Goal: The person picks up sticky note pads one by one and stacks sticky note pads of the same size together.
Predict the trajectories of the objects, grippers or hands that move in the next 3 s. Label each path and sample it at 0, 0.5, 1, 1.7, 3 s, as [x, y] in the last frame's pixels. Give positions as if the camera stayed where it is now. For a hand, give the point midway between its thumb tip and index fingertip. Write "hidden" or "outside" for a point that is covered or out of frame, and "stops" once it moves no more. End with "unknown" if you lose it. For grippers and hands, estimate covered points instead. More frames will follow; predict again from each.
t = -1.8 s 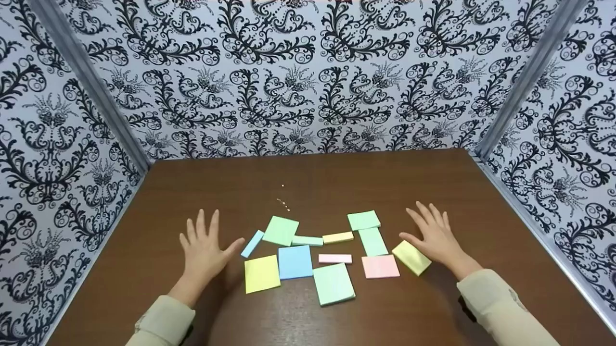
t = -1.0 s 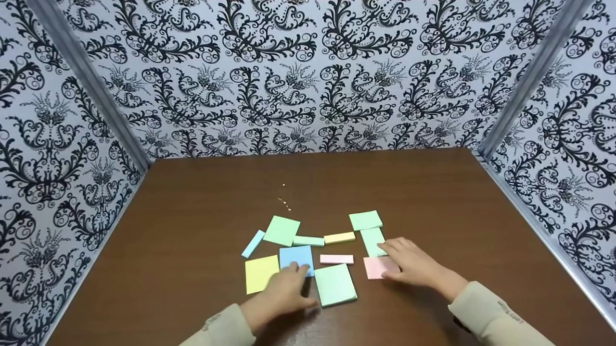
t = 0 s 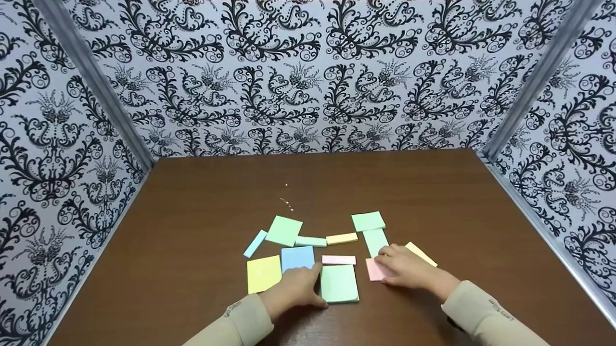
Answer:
left hand: [326, 289] [326, 291] [327, 290] [327, 291] [306, 277]

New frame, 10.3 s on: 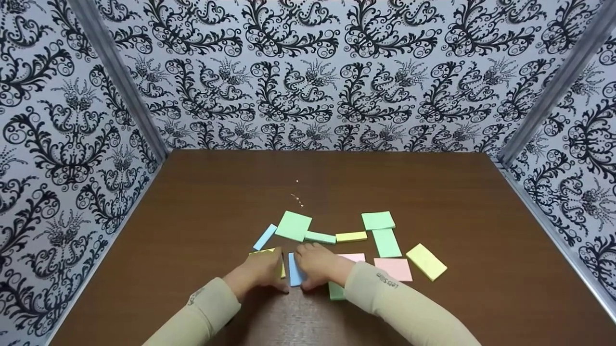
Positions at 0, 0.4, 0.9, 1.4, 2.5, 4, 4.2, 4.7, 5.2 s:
blue square sticky note pad: [306, 269] [312, 250] [344, 260] [349, 276] [345, 281] stops
left hand: [286, 274] [289, 277] [322, 287] [330, 289] [331, 288] [334, 285] [334, 284] [335, 279] [335, 278]
right hand: [300, 272] [308, 253] [341, 262] [344, 281] [339, 284] [338, 286] [338, 284] [308, 247] [297, 253]

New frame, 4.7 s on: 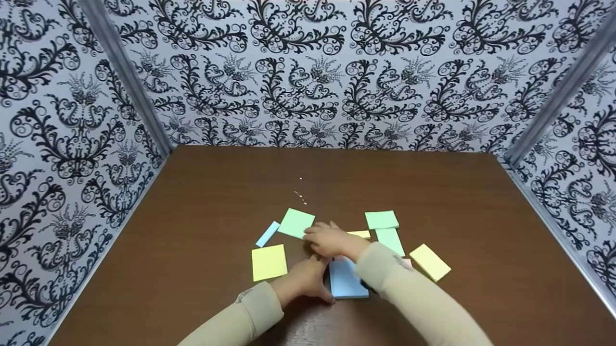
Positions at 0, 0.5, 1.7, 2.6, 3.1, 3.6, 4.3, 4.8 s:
green square sticky note pad: [296, 224] [292, 226] [305, 244] [304, 245] [298, 237] [323, 228] [351, 276] [347, 279]
right hand: [310, 245] [299, 250] [314, 240] [296, 251] [291, 238] [317, 225] [344, 279] [339, 283]

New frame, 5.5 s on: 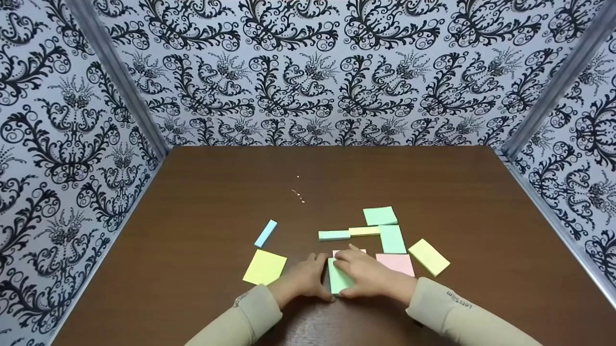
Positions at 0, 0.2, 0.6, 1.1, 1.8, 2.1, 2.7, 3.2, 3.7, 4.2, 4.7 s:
yellow square sticky note pad: [265, 268] [265, 268] [265, 268] [265, 268] [265, 268] [265, 268] [265, 268] [265, 268] [265, 269] [277, 272] [294, 272]
left hand: [334, 281] [334, 281] [334, 281] [334, 281] [335, 280] [334, 281] [335, 282] [298, 264] [265, 272] [278, 276] [297, 269]
right hand: [338, 280] [339, 280] [338, 280] [338, 281] [338, 282] [342, 282] [354, 283] stops

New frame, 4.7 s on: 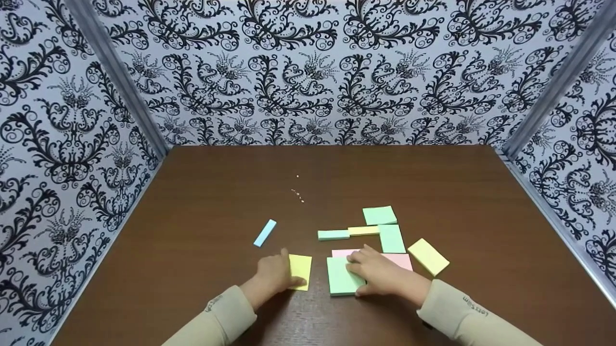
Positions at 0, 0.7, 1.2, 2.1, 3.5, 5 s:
yellow square sticky note pad: [294, 272] [293, 273] [298, 275] [304, 276] [305, 282] [306, 276]
left hand: [296, 268] [291, 275] [295, 278] [301, 279] [304, 284] [338, 279]

